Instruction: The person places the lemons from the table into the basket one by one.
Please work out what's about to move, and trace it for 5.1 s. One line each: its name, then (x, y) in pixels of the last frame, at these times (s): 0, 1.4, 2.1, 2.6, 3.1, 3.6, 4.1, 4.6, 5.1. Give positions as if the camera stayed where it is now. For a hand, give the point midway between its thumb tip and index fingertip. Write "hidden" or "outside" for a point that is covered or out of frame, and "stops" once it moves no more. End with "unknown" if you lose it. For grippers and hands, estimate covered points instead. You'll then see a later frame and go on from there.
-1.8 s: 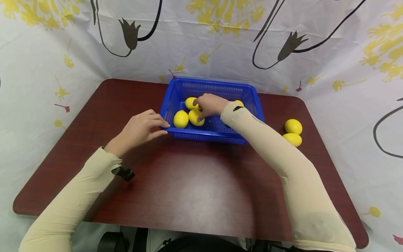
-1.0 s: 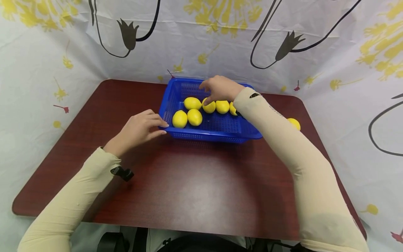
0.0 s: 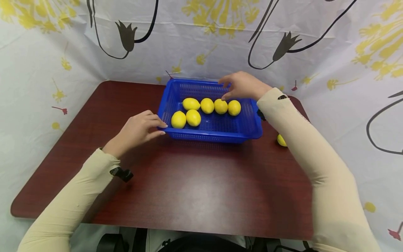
right hand: (224, 92) (256, 93) (270, 101) (277, 108) (281, 116) (286, 126) (290, 133) (290, 136) (288, 137)

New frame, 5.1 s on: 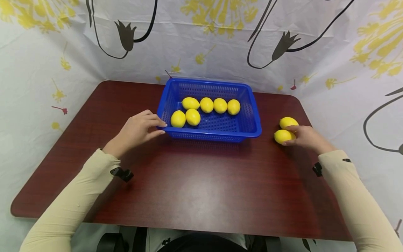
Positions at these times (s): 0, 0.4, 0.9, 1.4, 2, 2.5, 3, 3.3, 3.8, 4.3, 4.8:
yellow lemon: (284, 137) (282, 137) (281, 136) (282, 136) (283, 136) (283, 136) (284, 134) (285, 130) (286, 121) (284, 111) (281, 105)
right hand: (287, 136) (283, 135) (281, 135) (282, 135) (283, 136) (284, 135) (285, 134) (287, 130) (287, 121) (285, 112) (280, 106)

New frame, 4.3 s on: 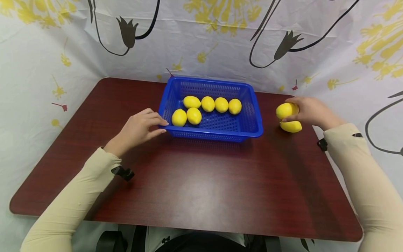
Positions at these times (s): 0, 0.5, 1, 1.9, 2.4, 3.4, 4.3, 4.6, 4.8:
yellow lemon: (286, 111) (283, 105) (277, 100) (266, 95) (254, 94) (234, 92) (223, 92) (220, 92) (219, 92)
right hand: (287, 112) (282, 106) (277, 103) (265, 97) (253, 95) (236, 93) (224, 93) (221, 93) (220, 93)

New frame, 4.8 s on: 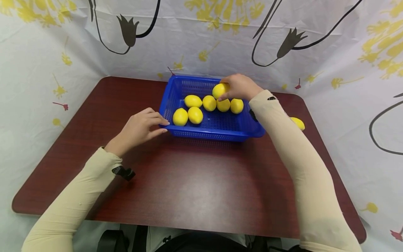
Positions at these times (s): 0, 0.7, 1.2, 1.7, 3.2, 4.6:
yellow lemon: (220, 91) (217, 92) (216, 94) (216, 95) (208, 103) (208, 105)
right hand: (222, 93) (220, 93) (218, 95) (219, 95) (210, 104) (211, 105)

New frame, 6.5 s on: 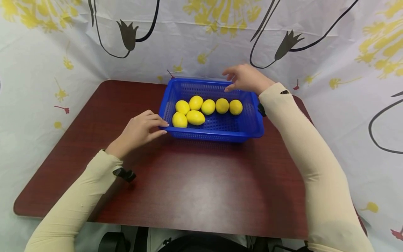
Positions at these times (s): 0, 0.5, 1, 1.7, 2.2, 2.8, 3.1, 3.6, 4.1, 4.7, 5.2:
right hand: (227, 83) (239, 84) (254, 86) (271, 90) (280, 96) (286, 104) (288, 107) (290, 114) (291, 120) (291, 122) (289, 123)

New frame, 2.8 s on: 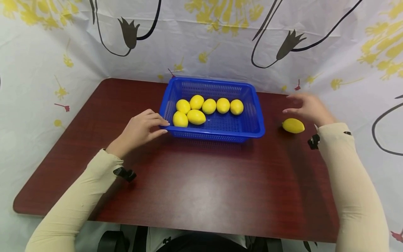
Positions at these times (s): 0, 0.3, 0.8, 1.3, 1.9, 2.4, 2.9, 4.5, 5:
yellow lemon: (293, 126) (293, 126) (293, 126) (293, 126) (292, 124) (291, 124) (292, 125) (297, 113) (297, 105)
right hand: (288, 104) (289, 107) (292, 115) (292, 120) (292, 122) (290, 123) (291, 124) (296, 113) (295, 105)

